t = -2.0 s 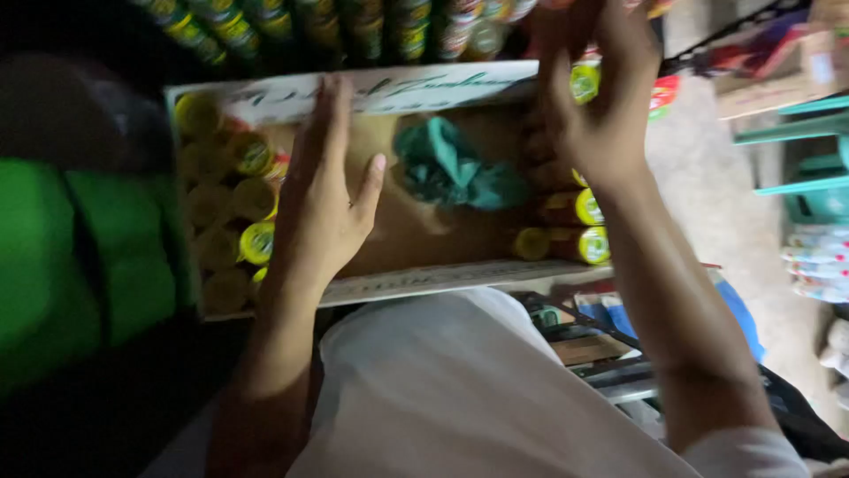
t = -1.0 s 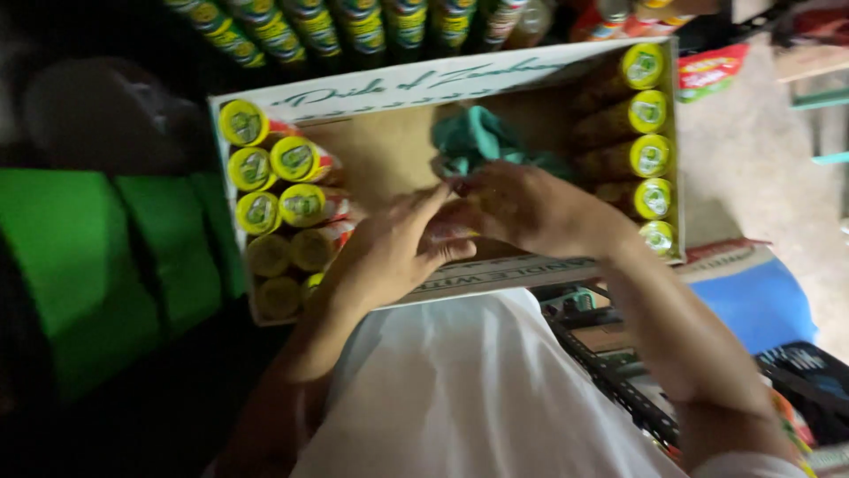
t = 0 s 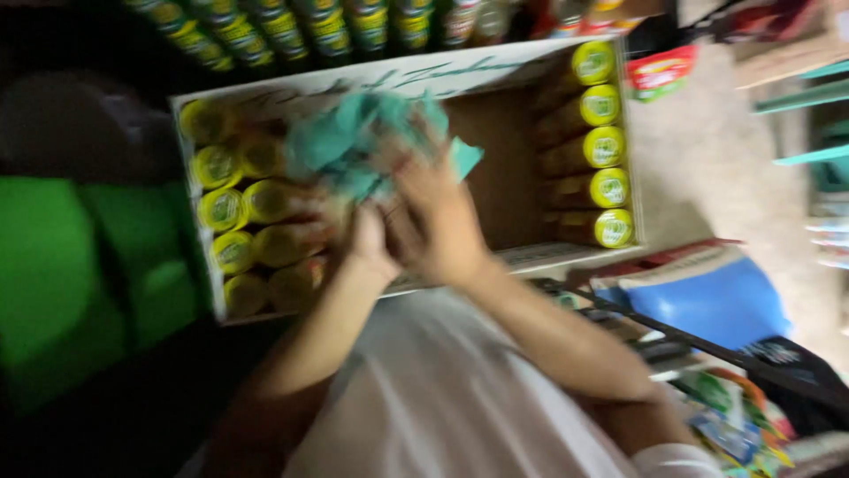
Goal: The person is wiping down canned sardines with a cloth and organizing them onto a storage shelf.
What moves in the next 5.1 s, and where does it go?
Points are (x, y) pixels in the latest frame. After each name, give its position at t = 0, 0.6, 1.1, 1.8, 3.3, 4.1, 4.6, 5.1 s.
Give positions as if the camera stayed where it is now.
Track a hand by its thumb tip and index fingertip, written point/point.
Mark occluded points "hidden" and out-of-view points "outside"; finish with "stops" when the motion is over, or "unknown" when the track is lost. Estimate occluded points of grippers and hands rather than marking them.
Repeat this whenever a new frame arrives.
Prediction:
teal cleaning cloth: (365, 139) (409, 154) (442, 119) (426, 137) (445, 125) (416, 173) (461, 176) (462, 167)
red and yellow sardine can: hidden hidden (412, 170) hidden hidden (369, 92) (426, 117) (414, 119)
left hand: (374, 168)/(409, 156) (397, 160)/(416, 142) (370, 147)/(403, 123) (404, 142)/(432, 129) (421, 128)/(447, 113) (345, 97)/(378, 74) (420, 126)/(395, 79) (411, 134)/(392, 94)
right hand: (391, 201)/(375, 159) (457, 208)/(421, 153) (453, 156)/(440, 105) (446, 200)/(428, 149) (458, 117)/(452, 82) (433, 179)/(432, 138) (474, 191)/(482, 167) (468, 181)/(472, 152)

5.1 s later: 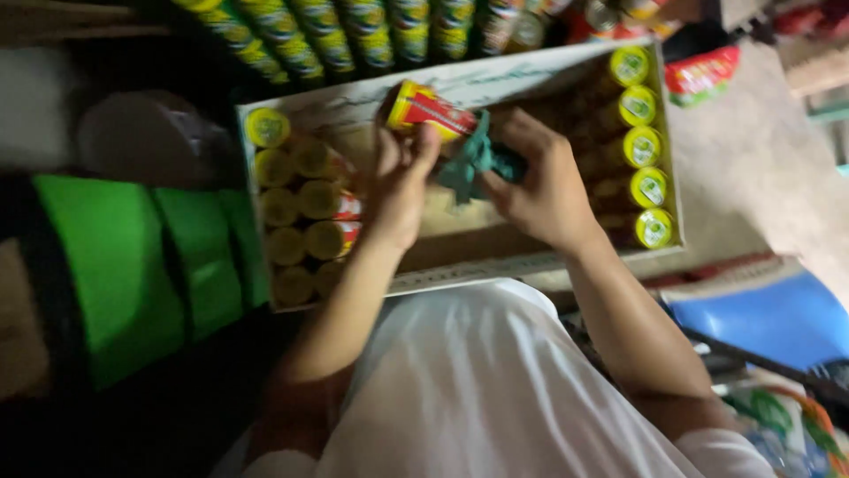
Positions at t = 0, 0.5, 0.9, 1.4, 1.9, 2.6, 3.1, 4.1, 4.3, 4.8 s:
teal cleaning cloth: (478, 159) (474, 169) (443, 172) (466, 168) (483, 144) (473, 176) (473, 188) stops
red and yellow sardine can: (431, 114) (424, 143) (424, 149) (434, 136) (444, 121) (442, 117) (446, 138) outside outside outside
red and yellow sardine can: (320, 159) (320, 159) (320, 159) (320, 159) (320, 159) (320, 159) (320, 159) (320, 159) (321, 155) (236, 91)
left hand: (429, 130)/(411, 93) (456, 160)/(418, 100) (441, 172)/(432, 113) (442, 169)/(450, 107) (431, 164)/(445, 97) (471, 143)/(413, 61) (410, 110)/(457, 66) (363, 165)/(352, 113) (367, 169)/(347, 125) (338, 134)/(324, 91)
right hand: (485, 175)/(488, 146) (496, 167)/(504, 131) (466, 169)/(470, 146) (461, 159)/(467, 140) (459, 161)/(474, 129) (502, 171)/(509, 136) (486, 198)/(468, 170) outside outside outside

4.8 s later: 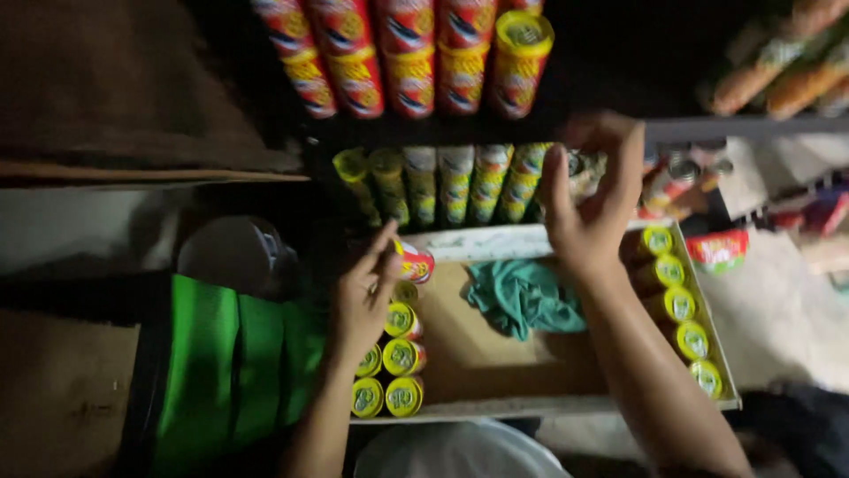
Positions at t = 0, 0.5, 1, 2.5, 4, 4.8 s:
teal cleaning cloth: (521, 297) (472, 285) (477, 282) (494, 261) (471, 295) (503, 306)
red and yellow sardine can: (411, 260) (426, 275) hidden (476, 304) hidden (491, 268)
left hand: (405, 261)/(398, 228) (395, 250)/(430, 243) (459, 285)/(471, 270) (462, 271)/(479, 261) (447, 281)/(461, 259) (467, 263)/(474, 250)
right hand: (556, 149)/(583, 128) (494, 308)/(479, 272) (458, 328)/(480, 304) (498, 289)/(511, 245) (478, 323)/(478, 291) (504, 346)/(507, 299)

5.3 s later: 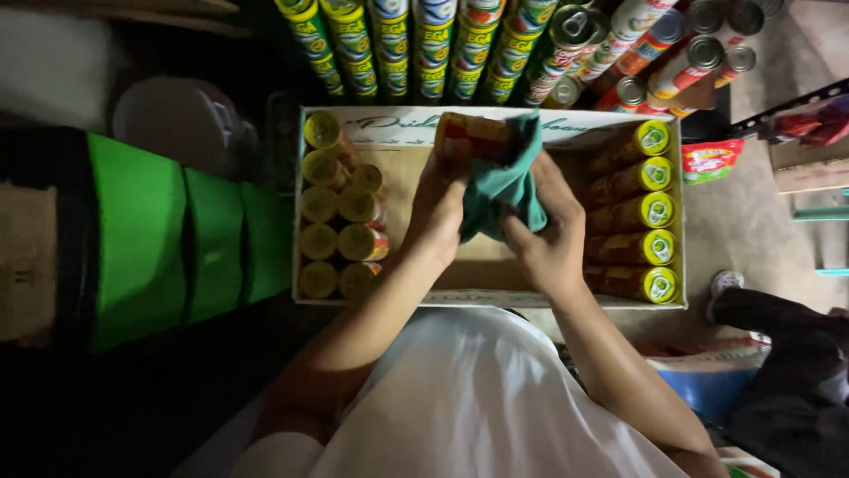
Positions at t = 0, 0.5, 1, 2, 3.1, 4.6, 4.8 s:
teal cleaning cloth: (507, 183) (542, 139) (507, 199) (553, 209) (528, 227) stops
red and yellow sardine can: (472, 142) (481, 149) (526, 157) (502, 191) (519, 201) outside outside
left hand: (459, 149)/(464, 129) (501, 183)/(488, 114) (500, 185)/(507, 136) (522, 217)/(493, 155) (484, 178)/(493, 161) outside outside
right hand: (512, 220)/(517, 157) (553, 194)/(553, 148) (537, 233)/(511, 178) (543, 256)/(550, 196) (515, 254)/(544, 193) outside outside

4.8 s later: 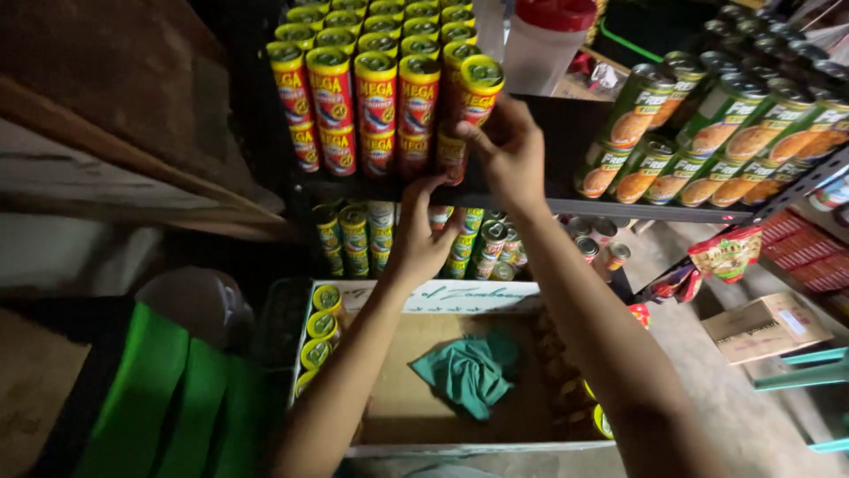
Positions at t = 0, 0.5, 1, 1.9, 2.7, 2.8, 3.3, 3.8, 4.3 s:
teal cleaning cloth: (466, 373) (466, 373) (466, 373) (466, 373) (441, 402) (456, 368) (460, 333) (432, 324) (434, 316)
red and yellow sardine can: hidden hidden hidden (334, 333) (408, 327) (401, 332) (394, 346) (420, 377) (417, 362)
left hand: (466, 213)/(446, 173) (459, 223)/(455, 182) (460, 228)/(453, 191) (315, 360)/(320, 343) (395, 328)/(412, 311) (384, 327)/(414, 323) (385, 333)/(404, 332) (398, 349)/(425, 337) (400, 343)/(422, 364)
right hand: (459, 127)/(482, 93) (462, 133)/(484, 106) (462, 141)/(481, 117) (348, 360)/(335, 325) (424, 360)/(426, 333) (424, 385)/(412, 351) (450, 318)/(454, 289) (426, 332)/(426, 312) (419, 331)/(431, 297)

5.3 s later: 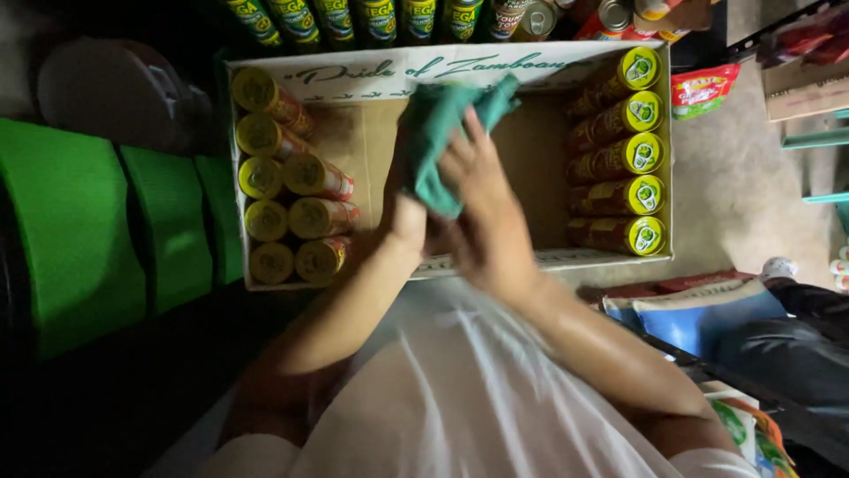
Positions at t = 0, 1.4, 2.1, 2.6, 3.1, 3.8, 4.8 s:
teal cleaning cloth: (447, 130) (493, 86) (462, 155) (491, 156) (485, 171) (505, 146) (512, 159)
red and yellow sardine can: hidden (459, 173) (435, 109) (452, 168) (451, 148) (456, 155) (438, 119)
left hand: (410, 125)/(444, 106) (436, 143)/(462, 127) (399, 126)/(445, 108) (462, 177)/(453, 138) (461, 170)/(458, 134) (441, 166)/(451, 124) (431, 123)/(414, 72)
right hand: (441, 202)/(430, 153) (502, 130)/(515, 74) (475, 226)/(475, 164) (518, 196)/(513, 146) (513, 222)/(497, 159) (506, 191)/(510, 128) (506, 172)/(522, 141)

